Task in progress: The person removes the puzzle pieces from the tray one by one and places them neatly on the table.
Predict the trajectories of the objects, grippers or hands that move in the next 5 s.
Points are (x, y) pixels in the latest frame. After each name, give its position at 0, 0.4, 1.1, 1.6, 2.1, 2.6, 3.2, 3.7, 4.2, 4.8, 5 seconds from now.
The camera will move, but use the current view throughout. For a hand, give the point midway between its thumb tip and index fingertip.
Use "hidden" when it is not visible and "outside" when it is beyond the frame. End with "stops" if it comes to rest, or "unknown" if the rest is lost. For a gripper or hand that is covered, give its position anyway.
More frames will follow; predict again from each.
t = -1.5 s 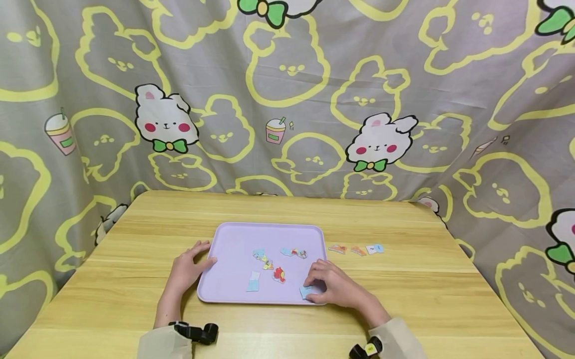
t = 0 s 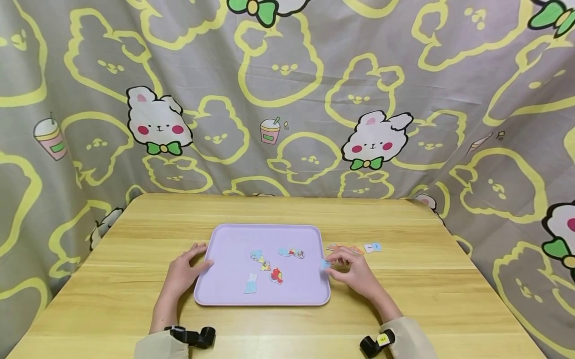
small light blue puzzle piece: (324, 265) (337, 262) (354, 259) (366, 255) (381, 252) (392, 252) stops
right hand: (327, 269) (338, 266) (356, 263) (368, 260) (384, 257) (394, 256) (399, 254) (397, 255) (396, 254) (383, 251) (370, 252)

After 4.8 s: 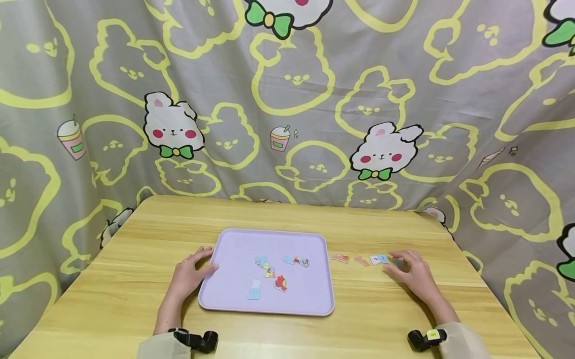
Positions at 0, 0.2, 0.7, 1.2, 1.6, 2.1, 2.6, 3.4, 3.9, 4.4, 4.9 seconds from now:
long blue, red and gray puzzle piece: (296, 260) (296, 260) (296, 260) (296, 260) (296, 260) (296, 260) (296, 261) (298, 256) (300, 256) (304, 257) (310, 259)
right hand: (390, 262) (377, 263) (347, 263) (320, 264) (307, 266) (305, 267) (306, 265) (306, 263) (308, 264) (312, 266) (318, 267)

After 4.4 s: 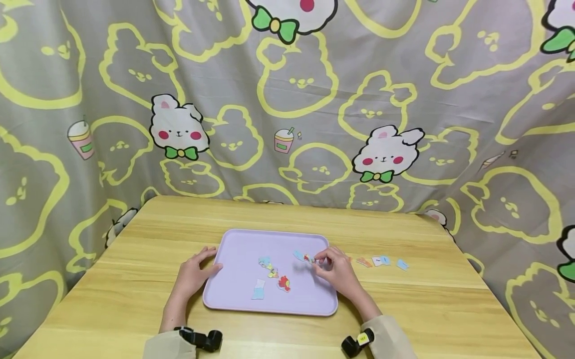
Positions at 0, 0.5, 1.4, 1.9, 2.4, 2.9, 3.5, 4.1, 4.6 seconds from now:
long blue, red and gray puzzle piece: (306, 257) (313, 259) (327, 269) (334, 272) (341, 275) (348, 276) stops
right hand: (315, 266) (321, 267) (336, 276) (344, 280) (352, 282) stops

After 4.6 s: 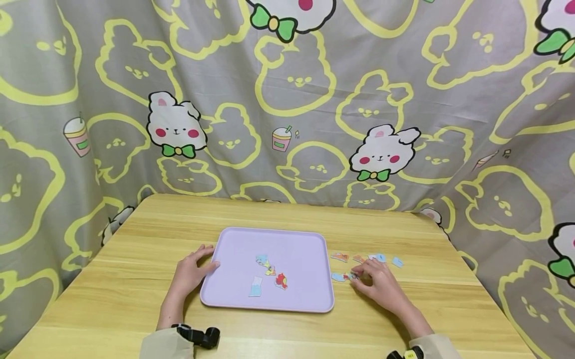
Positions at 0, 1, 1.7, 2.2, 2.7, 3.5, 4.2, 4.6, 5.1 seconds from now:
red and yellow puzzle piece: (281, 280) (281, 280) (281, 280) (282, 280) (284, 279) (282, 278) (282, 274) (288, 272) (296, 270)
right hand: (353, 280) (305, 281) (281, 285) (282, 285) (279, 285) (279, 283) (279, 280) (285, 277) (294, 276)

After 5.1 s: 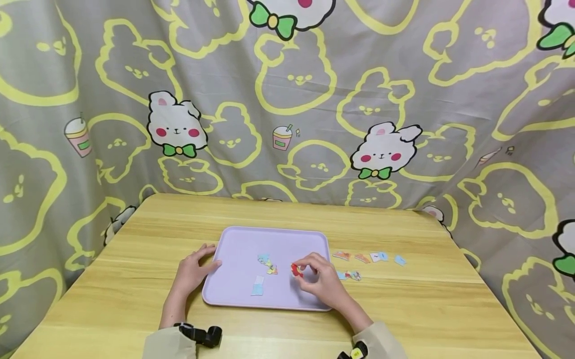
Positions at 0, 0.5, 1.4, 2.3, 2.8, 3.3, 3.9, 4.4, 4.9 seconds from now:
red and yellow puzzle piece: (297, 269) (308, 269) (331, 271) (355, 271) (364, 273) (371, 276) stops
right hand: (295, 275) (306, 274) (330, 276) (355, 277) (365, 278) (371, 280) stops

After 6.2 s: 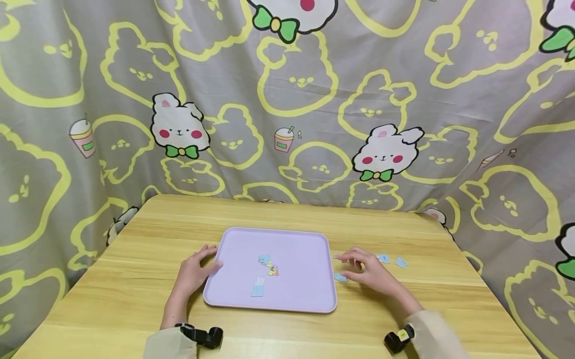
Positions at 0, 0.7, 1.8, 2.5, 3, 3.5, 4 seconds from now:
right hand: (341, 268) (309, 263) (272, 270) (267, 270) (268, 271) (267, 266) (273, 263)

